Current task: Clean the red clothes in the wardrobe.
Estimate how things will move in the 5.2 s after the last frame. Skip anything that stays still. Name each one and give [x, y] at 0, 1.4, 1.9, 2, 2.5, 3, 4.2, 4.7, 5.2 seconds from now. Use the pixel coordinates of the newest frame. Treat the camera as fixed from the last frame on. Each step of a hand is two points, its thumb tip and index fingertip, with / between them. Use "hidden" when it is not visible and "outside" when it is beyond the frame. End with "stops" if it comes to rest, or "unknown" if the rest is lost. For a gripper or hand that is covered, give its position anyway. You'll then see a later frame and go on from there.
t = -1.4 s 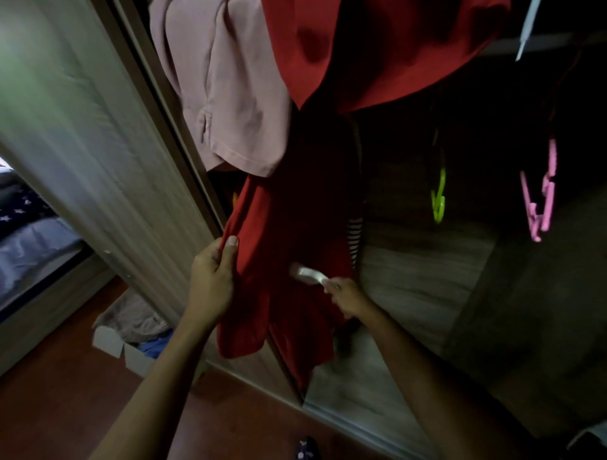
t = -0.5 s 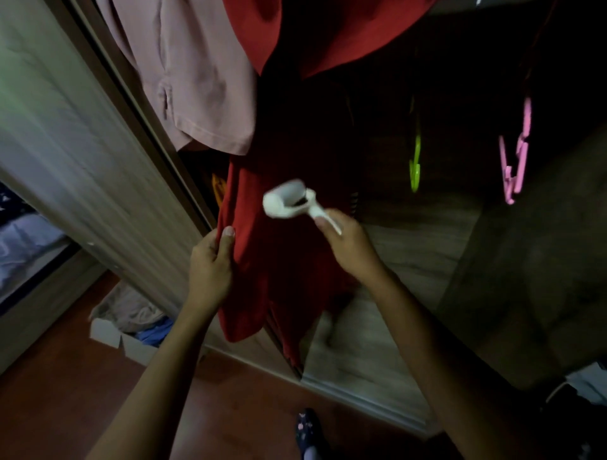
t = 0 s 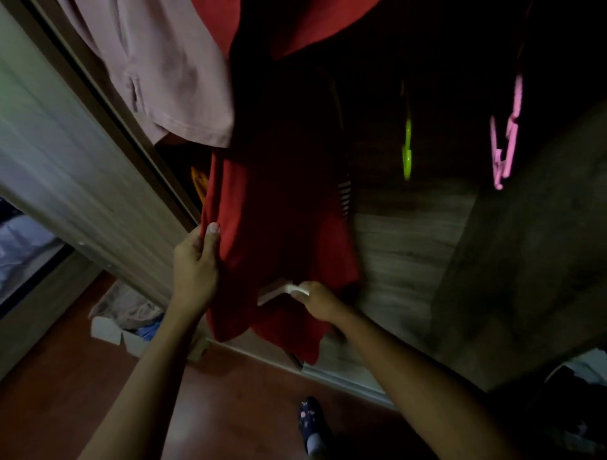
white lint roller: [280, 291] [303, 217] [306, 190] [304, 153] [283, 224] [285, 241] [296, 256] [363, 269] outside
plain red shirt: [275, 232] [260, 220] [258, 221] [261, 219] [264, 207] [274, 210] [280, 220] [287, 229] [287, 229]
left hand: [212, 222]/[230, 233] [196, 214]/[208, 236] [198, 218]/[210, 241] [200, 217]/[212, 237] [214, 221]/[228, 237] [226, 220]/[239, 237] [247, 227]/[258, 249] [306, 256]/[303, 258] outside
right hand: [292, 290]/[296, 292] [316, 227]/[319, 237] [322, 201]/[320, 202] [322, 170]/[316, 168] [302, 230]/[300, 234] [302, 248]/[301, 249] [313, 268]/[315, 281] [369, 291]/[376, 294] outside

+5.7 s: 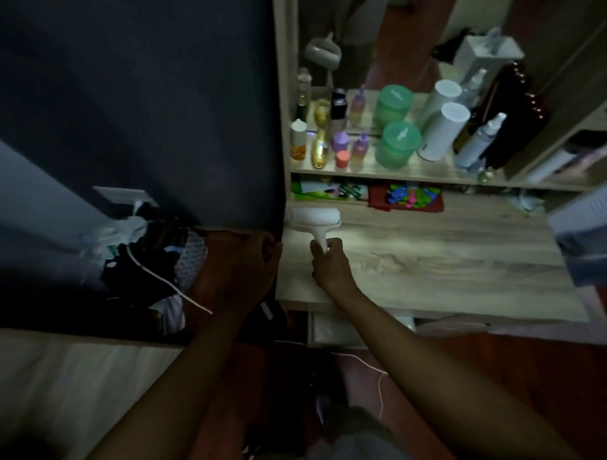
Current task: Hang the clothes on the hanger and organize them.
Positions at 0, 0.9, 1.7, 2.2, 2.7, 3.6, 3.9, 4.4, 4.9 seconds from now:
white lint roller: [316, 222] [366, 226] [368, 227] hidden hidden hidden hidden hidden hidden
left hand: [278, 245]/[271, 245] [331, 257]/[322, 251] [301, 234]/[286, 227] outside unknown
right hand: [312, 241]/[319, 249] [360, 240]/[365, 247] [325, 226]/[333, 218] outside unknown

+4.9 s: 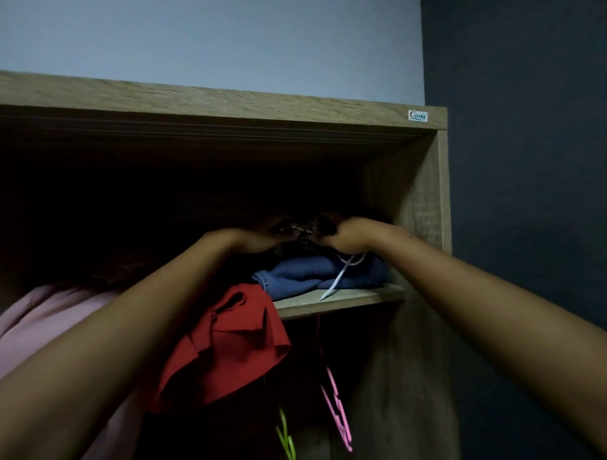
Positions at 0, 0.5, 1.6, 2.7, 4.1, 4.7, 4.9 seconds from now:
dark patterned folded shorts: [303, 233] [288, 240] [318, 240] stops
pink polo shirt: [52, 322] [52, 322] [47, 396] outside outside outside outside
red polo with white trim: [228, 346] [228, 346] [200, 345] [202, 341] [198, 363] stops
left hand: [291, 233]/[290, 217] [256, 235]/[261, 233] [51, 249]/[49, 250] outside [33, 343]/[55, 287] [36, 295]/[18, 313] [51, 359]/[43, 351]
right hand: [317, 237]/[327, 229] [299, 239]/[305, 226] [149, 299]/[161, 282] [150, 254]/[167, 267] [92, 296]/[98, 288] [48, 357]/[70, 315] [93, 412]/[87, 423]

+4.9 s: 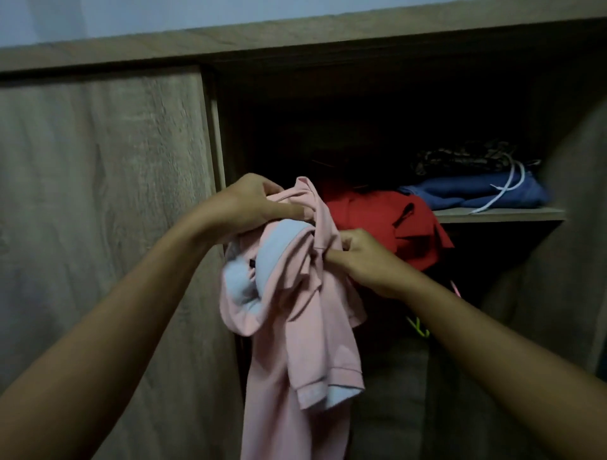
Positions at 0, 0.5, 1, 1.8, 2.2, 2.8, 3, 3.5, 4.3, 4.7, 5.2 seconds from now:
pink polo shirt: [294, 318] [333, 351] [334, 371] [403, 427] [392, 454] [363, 423] [369, 415] [380, 412] outside outside [458, 459]
green plastic hanger: [417, 327] [417, 327] [417, 327] [417, 327] [417, 327] [418, 327] [417, 321] [427, 307] [599, 378] outside [495, 295]
left hand: [313, 215]/[298, 215] [305, 250]/[308, 256] [314, 255]/[325, 260] [360, 322]/[355, 311] [350, 314]/[358, 334] [364, 308]/[364, 316] [359, 303]/[361, 309] [372, 306]/[373, 314] [415, 333]/[418, 342] [473, 320]/[497, 329] [388, 304]/[419, 290]
right hand: [320, 256]/[316, 262] [343, 281]/[342, 267] [370, 290]/[359, 285] [420, 276]/[399, 283] [434, 356]/[438, 372] [402, 301]/[415, 299] [410, 278]/[411, 273] [431, 305]/[425, 308] outside outside [542, 317]/[575, 362]

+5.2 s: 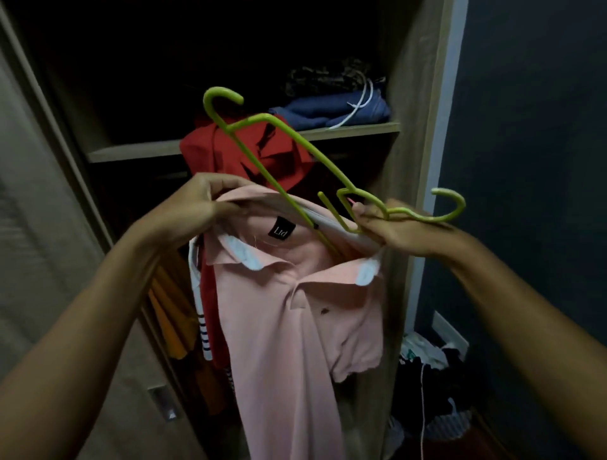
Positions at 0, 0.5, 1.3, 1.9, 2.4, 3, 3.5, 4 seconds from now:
pink polo shirt: [294, 318] [328, 311] [304, 329] [310, 332] [325, 343] [343, 329] [370, 303] [288, 277]
red polo with white trim: [247, 154] [247, 154] [247, 154] [247, 154] [247, 154] [247, 154] [233, 152] [187, 162]
green plastic hanger: [327, 194] [345, 231] [303, 231] [294, 227] [308, 237] [317, 223] [323, 217] hidden
left hand: [241, 215]/[265, 198] [215, 229]/[212, 227] [257, 222]/[255, 222] [247, 224]/[252, 226] [271, 233]/[261, 245] [267, 180]/[256, 191] [272, 162]/[258, 135] [225, 159]/[214, 137]
right hand: [351, 204]/[377, 235] [354, 239]/[372, 245] [327, 243]/[331, 228] [360, 242]/[353, 236] [295, 170]/[295, 186] [367, 221]/[377, 233] [346, 218]/[355, 235] [281, 204]/[282, 214]

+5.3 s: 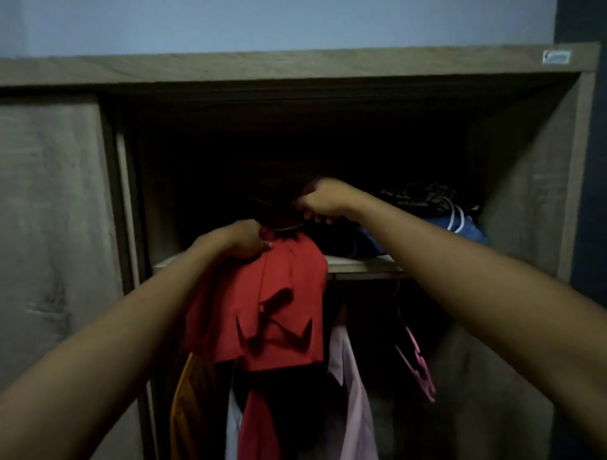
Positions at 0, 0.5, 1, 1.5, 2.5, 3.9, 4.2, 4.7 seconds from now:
red polo with white trim: [266, 299] [236, 338] [260, 370] outside outside outside outside outside
pink plastic hanger: [419, 365] [419, 365] [419, 365] [419, 365] [434, 364] [461, 415] outside [563, 412]
left hand: [270, 245]/[264, 236] [254, 271]/[239, 272] [236, 235]/[240, 246] [273, 286]/[286, 285] [361, 344]/[352, 364] [365, 348]/[361, 373] [371, 348]/[366, 369] [419, 370]/[412, 380]
right hand: [294, 200]/[299, 212] [274, 225]/[281, 227] [265, 264]/[265, 240] [282, 340]/[280, 320] [405, 325]/[410, 334] [486, 457]/outside outside outside/[547, 390]

